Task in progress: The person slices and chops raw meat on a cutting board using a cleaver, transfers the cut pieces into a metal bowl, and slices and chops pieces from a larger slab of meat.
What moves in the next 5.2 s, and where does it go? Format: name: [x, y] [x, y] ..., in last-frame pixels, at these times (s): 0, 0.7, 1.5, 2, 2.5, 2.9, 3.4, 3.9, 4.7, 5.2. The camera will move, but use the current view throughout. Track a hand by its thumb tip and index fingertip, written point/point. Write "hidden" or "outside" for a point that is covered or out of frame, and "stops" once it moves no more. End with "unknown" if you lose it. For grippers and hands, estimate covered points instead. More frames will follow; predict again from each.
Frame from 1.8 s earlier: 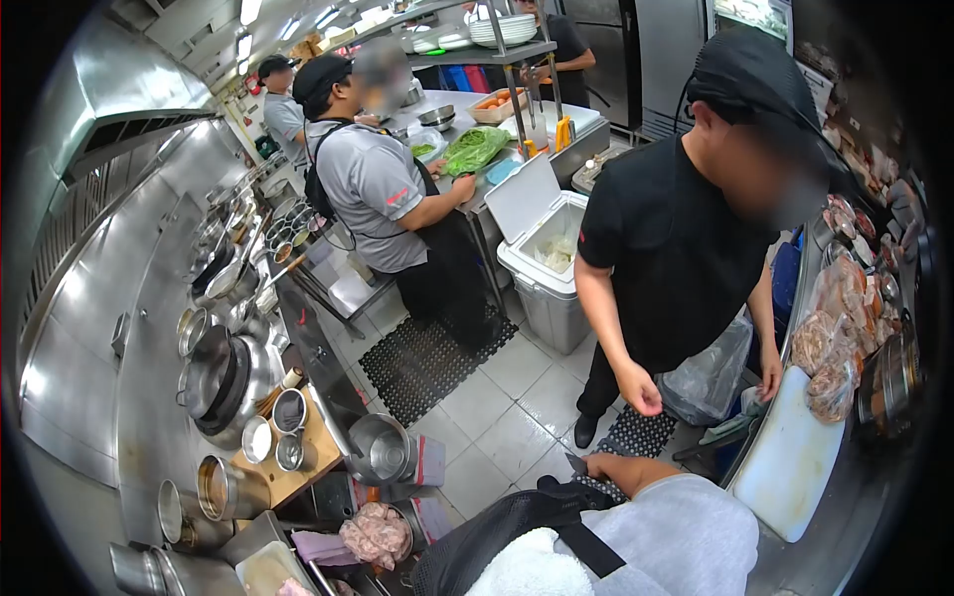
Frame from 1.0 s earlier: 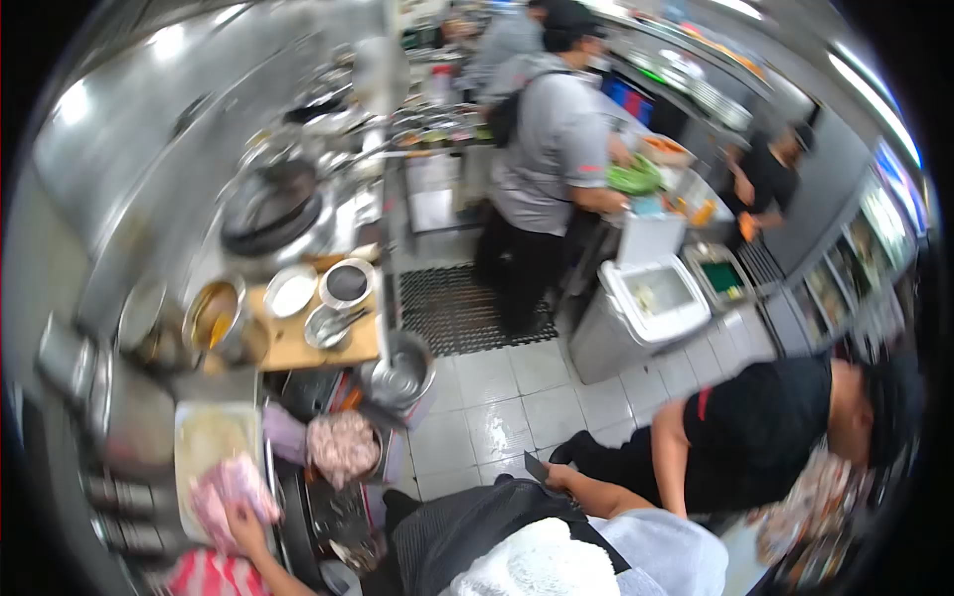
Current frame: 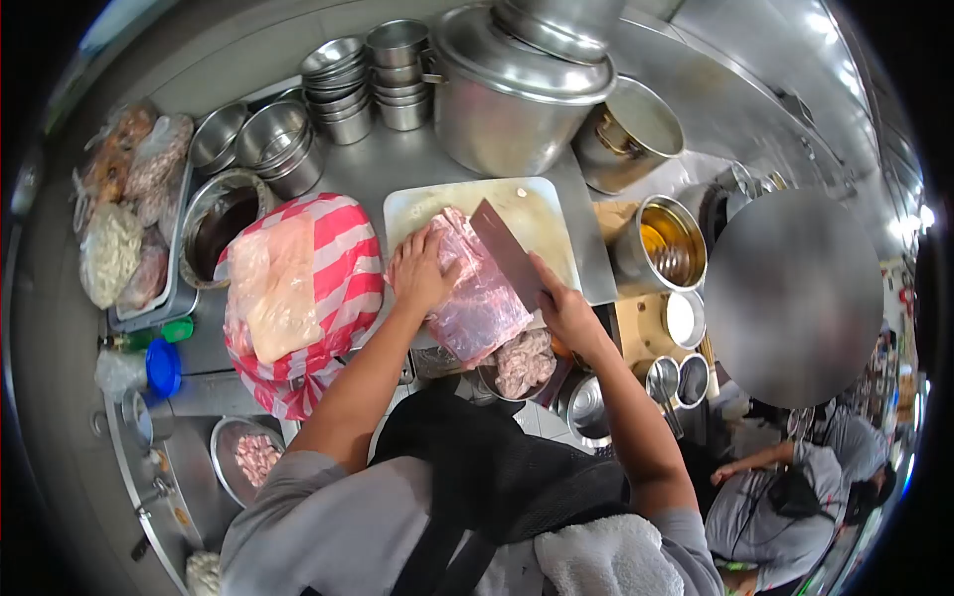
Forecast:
steel cleaver: [507, 253] [471, 231] [413, 176] [495, 249] [490, 255] [469, 236] [424, 188] [510, 270] stops
large slab of raw pork belly: [465, 288] [459, 292] [453, 287] [453, 288] [452, 288] [447, 283] [449, 285] [454, 291] stops
left hand: [459, 260]/[439, 224] [459, 254]/[431, 224] [456, 245]/[433, 210] [467, 277]/[460, 250] [487, 296]/[481, 269] [485, 286]/[478, 261] [486, 292]/[477, 273] [499, 304]/[488, 281] [514, 315]/[507, 290] [514, 316]/[507, 292]
right hand: [544, 296]/[537, 252] [504, 256]/[490, 218] [444, 207]/[434, 171] [532, 272]/[516, 232] [526, 280]/[507, 238] [513, 277]/[488, 232] [456, 210]/[441, 176] [543, 292]/[531, 251] [543, 312]/[521, 269] [543, 317]/[526, 277]

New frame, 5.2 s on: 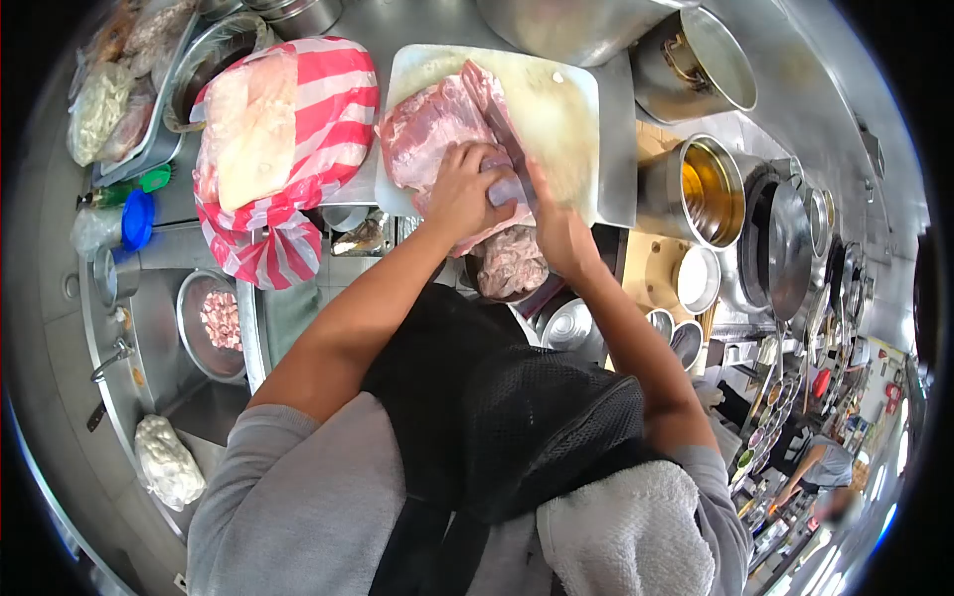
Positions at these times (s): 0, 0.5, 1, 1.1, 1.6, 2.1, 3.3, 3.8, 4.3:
steel cleaver: [513, 152] [579, 232] [551, 163] [529, 160] [493, 130] [451, 37] [529, 192] [509, 152] [536, 201]
left hand: [511, 202]/[510, 172] [500, 210]/[495, 177] [497, 211]/[491, 179] [498, 209]/[491, 178] [497, 174]/[493, 145] [489, 176]/[483, 149] [500, 230]/[521, 191] [504, 226]/[520, 186] [495, 230]/[519, 198]
right hand: [545, 213]/[537, 160] [593, 288]/[610, 240] [576, 224]/[583, 170] [562, 215]/[566, 161] [532, 194]/[519, 137] [484, 83]/[477, 36] [566, 282]/[563, 226] [531, 209]/[526, 151] [565, 288]/[564, 229]

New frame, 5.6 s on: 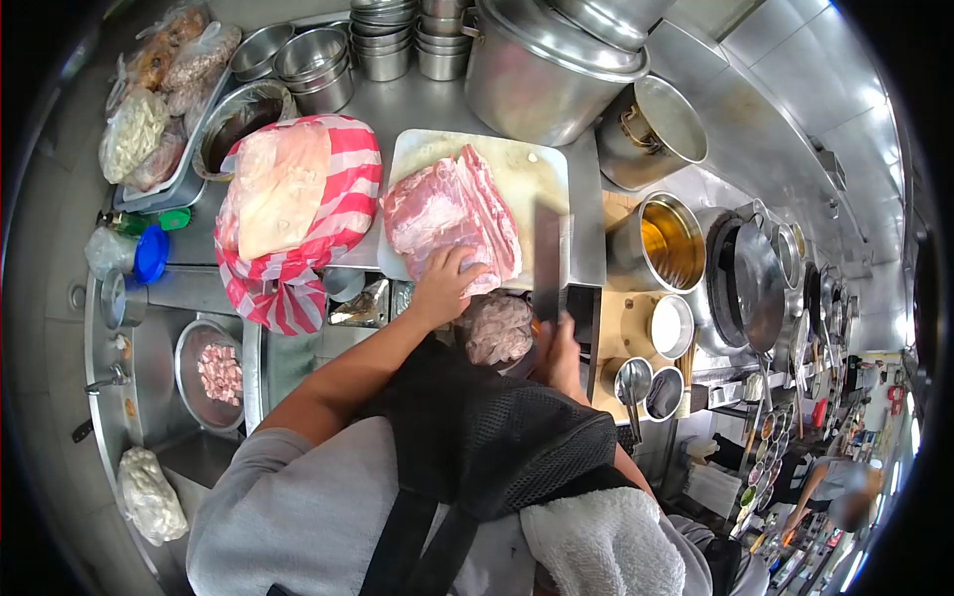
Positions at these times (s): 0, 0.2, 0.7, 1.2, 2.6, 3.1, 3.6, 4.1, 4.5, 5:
steel cleaver: [547, 261] [523, 296] [544, 265] [551, 273] [531, 223] [525, 216] [520, 253] [521, 271] [512, 258] [528, 219]
right hand: [539, 327]/[549, 312] [538, 338]/[545, 332] [547, 325]/[554, 316] [556, 328]/[560, 323] [538, 289]/[548, 282] [533, 280]/[540, 275] [541, 293]/[550, 288] [541, 310]/[547, 304] [534, 296]/[540, 292] [547, 272]/[555, 264]

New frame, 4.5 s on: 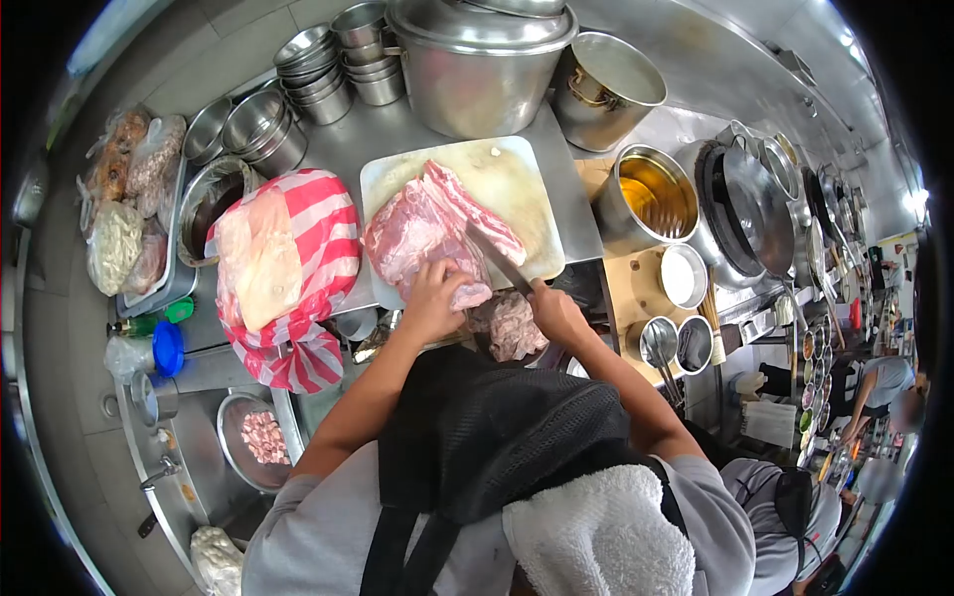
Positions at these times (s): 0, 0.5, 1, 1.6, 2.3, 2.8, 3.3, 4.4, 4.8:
steel cleaver: [499, 259] [500, 218] [499, 205] [502, 226] [493, 181] [492, 218] [488, 223] [460, 211] [453, 208]
right hand: [531, 290]/[536, 284] [534, 265]/[540, 254] [531, 254]/[536, 246] [532, 258]/[538, 253] [518, 242]/[523, 227] [526, 246]/[531, 241] [520, 254]/[523, 248] [487, 230]/[488, 218] [475, 223]/[482, 219]

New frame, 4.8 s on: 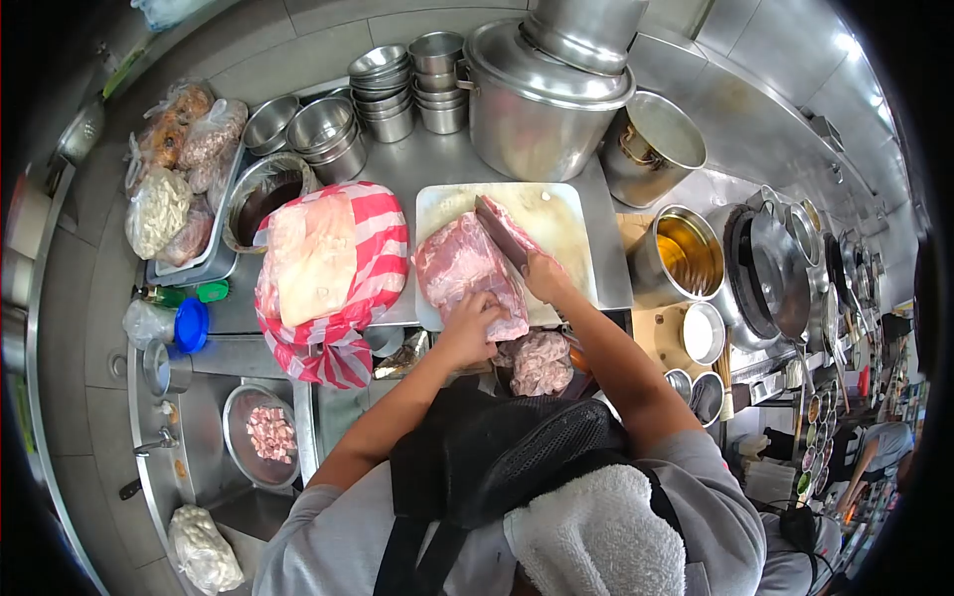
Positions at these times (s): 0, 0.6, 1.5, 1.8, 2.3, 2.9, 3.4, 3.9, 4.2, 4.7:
steel cleaver: [504, 243] [516, 217] [559, 309] [595, 332] [600, 344] [602, 350] [604, 351] [606, 344] [607, 340] [600, 274]
large slab of raw pork belly: [468, 274] [465, 277] [453, 261] [440, 224] [436, 206] stops
long strip of raw pork belly: [517, 235] [517, 235] [517, 235] [517, 235] [517, 235] [546, 254] [528, 277] [513, 275] stops
left hand: [491, 340]/[504, 314] [489, 341]/[504, 316] [432, 255]/[424, 238] [420, 184]/[419, 172] [470, 227]/[474, 182] [541, 228]/[546, 219] [493, 274]/[491, 258] [570, 285]/[574, 263] [572, 282]/[576, 258] [571, 279]/[570, 266]
right hand: [523, 260]/[529, 258] [532, 251]/[538, 246] [580, 343]/[584, 347] [607, 374]/[607, 377] [599, 379]/[596, 379] [603, 382]/[602, 380] [606, 385]/[612, 368] [609, 381]/[627, 347] [613, 382]/[629, 343] [614, 318]/[625, 276]

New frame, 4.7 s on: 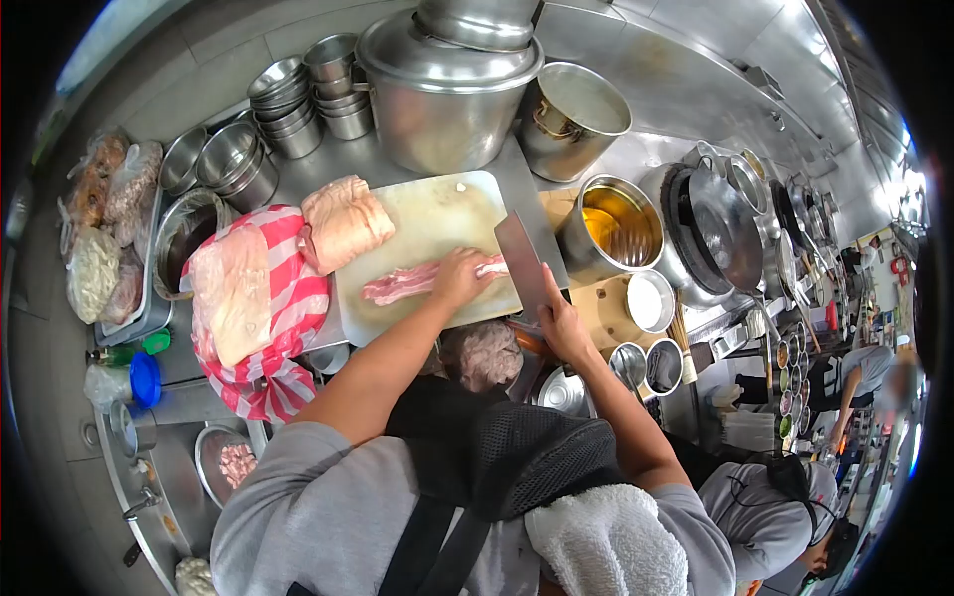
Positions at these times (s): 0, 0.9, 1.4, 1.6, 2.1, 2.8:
steel cleaver: [522, 264] [488, 227] [477, 231] [503, 282] [477, 246] [457, 230]
left hand: [494, 271]/[491, 258] [485, 269]/[488, 249] [474, 268]/[473, 253] [475, 270]/[474, 253] [473, 267]/[471, 251] [460, 271]/[459, 258]
right hand: [544, 307]/[548, 261] [517, 274]/[511, 230] [499, 276]/[499, 233] [523, 319]/[522, 274] [503, 284]/[497, 243] [486, 271]/[482, 230]

